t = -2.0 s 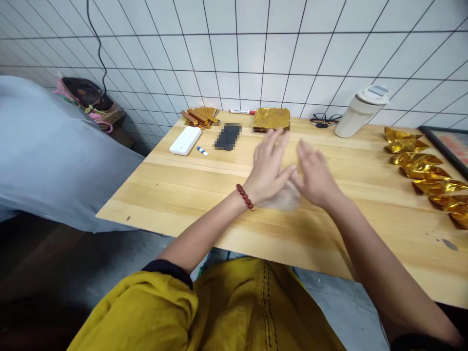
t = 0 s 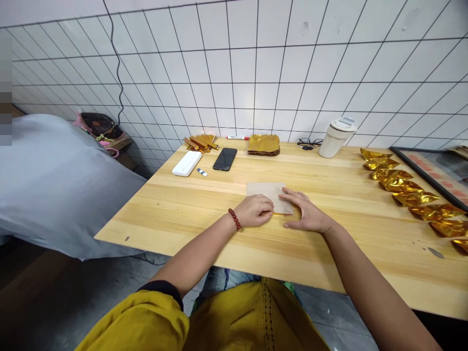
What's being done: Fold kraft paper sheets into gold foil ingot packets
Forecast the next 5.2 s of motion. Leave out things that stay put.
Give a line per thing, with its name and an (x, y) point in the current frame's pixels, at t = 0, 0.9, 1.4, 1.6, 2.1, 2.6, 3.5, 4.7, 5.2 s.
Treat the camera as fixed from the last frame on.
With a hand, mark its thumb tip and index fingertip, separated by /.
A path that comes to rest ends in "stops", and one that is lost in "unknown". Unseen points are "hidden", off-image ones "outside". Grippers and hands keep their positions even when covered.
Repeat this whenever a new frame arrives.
kraft paper sheet with gold foil side: (269, 197) (276, 196) (274, 201) (273, 200) (272, 200) (276, 194) (276, 194) (271, 188) (272, 188)
left hand: (271, 215)/(274, 217) (264, 202)/(268, 195) (262, 203)/(264, 185) (262, 203)/(262, 181) (262, 203)/(259, 191) (267, 197)/(258, 174) (266, 194)/(268, 193) (263, 187)/(266, 187) (263, 187)/(267, 187)
right hand: (284, 225)/(279, 198) (290, 199)/(289, 197) (289, 200)/(288, 188) (285, 203)/(289, 186) (284, 204)/(287, 191) (289, 198)/(294, 197) (286, 202)/(284, 202) unknown

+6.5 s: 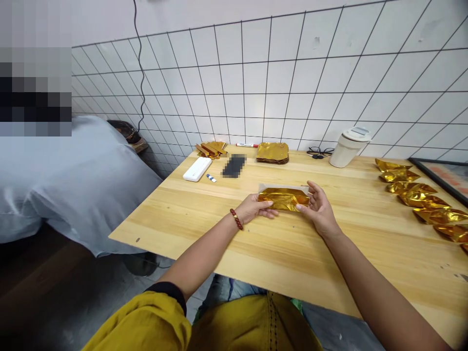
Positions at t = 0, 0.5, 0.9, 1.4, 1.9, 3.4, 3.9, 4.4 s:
kraft paper sheet with gold foil side: (283, 198) (285, 199) (286, 201) (284, 201) (284, 197) (284, 188) (283, 195) (278, 204)
left hand: (276, 204)/(277, 201) (276, 205)/(278, 202) (276, 205)/(278, 202) (267, 194)/(276, 196) (270, 200)/(274, 195) (277, 199)/(280, 192) (262, 188)/(258, 189) (281, 219)/(280, 218)
right hand: (297, 205)/(306, 184) (296, 208)/(299, 196) (295, 209)/(294, 204) (293, 211)/(290, 207) (301, 201)/(305, 185) (294, 202)/(293, 198) (294, 202)/(299, 189) (292, 209)/(299, 188)

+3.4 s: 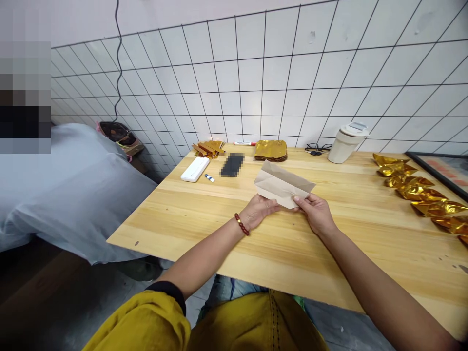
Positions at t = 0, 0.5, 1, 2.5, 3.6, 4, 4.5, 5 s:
kraft paper sheet with gold foil side: (284, 185) (283, 192) (278, 202) stops
left hand: (277, 197)/(279, 190) (261, 186)/(257, 187) (281, 217)/(280, 215) (295, 222)/(289, 202) (290, 217)/(274, 194) (305, 208)/(286, 190) (291, 214)/(274, 195) (291, 218)/(275, 194)
right hand: (293, 199)/(292, 195) (294, 199)/(298, 186) (292, 206)/(298, 185) (283, 218)/(290, 200) (278, 214)/(279, 197) (279, 215)/(279, 195) (289, 207)/(296, 190) (277, 196)/(280, 186)

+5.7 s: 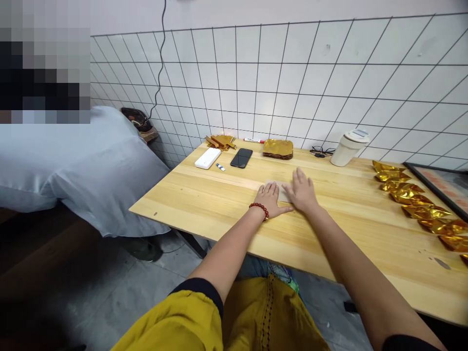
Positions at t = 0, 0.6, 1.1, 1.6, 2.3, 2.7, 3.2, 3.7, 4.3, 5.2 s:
right hand: (284, 184)/(294, 172) (352, 262)/(354, 279) (321, 234)/(312, 210) (291, 202)/(293, 191) (291, 202)/(295, 191) (293, 198)/(299, 183) (286, 201)/(290, 190) (287, 201)/(292, 190) stops

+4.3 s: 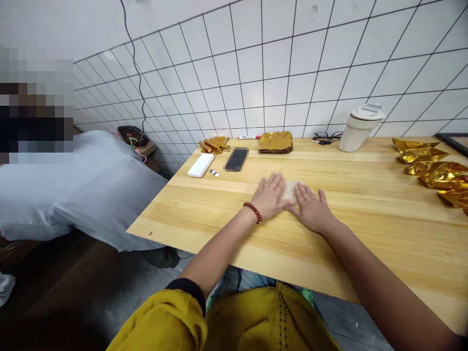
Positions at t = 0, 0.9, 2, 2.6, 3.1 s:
left hand: (293, 200)/(284, 180) (296, 210)/(287, 188) (274, 187)/(261, 176) (273, 183)/(266, 180) (280, 195)/(275, 181)
right hand: (290, 203)/(294, 189) (291, 205)/(295, 189) (285, 204)/(293, 188) (296, 194)/(316, 170) (306, 188)/(306, 187)

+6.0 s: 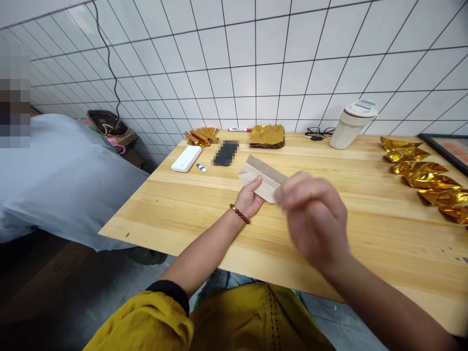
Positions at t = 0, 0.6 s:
right hand: (288, 215)/(282, 206) (280, 195)/(287, 174)

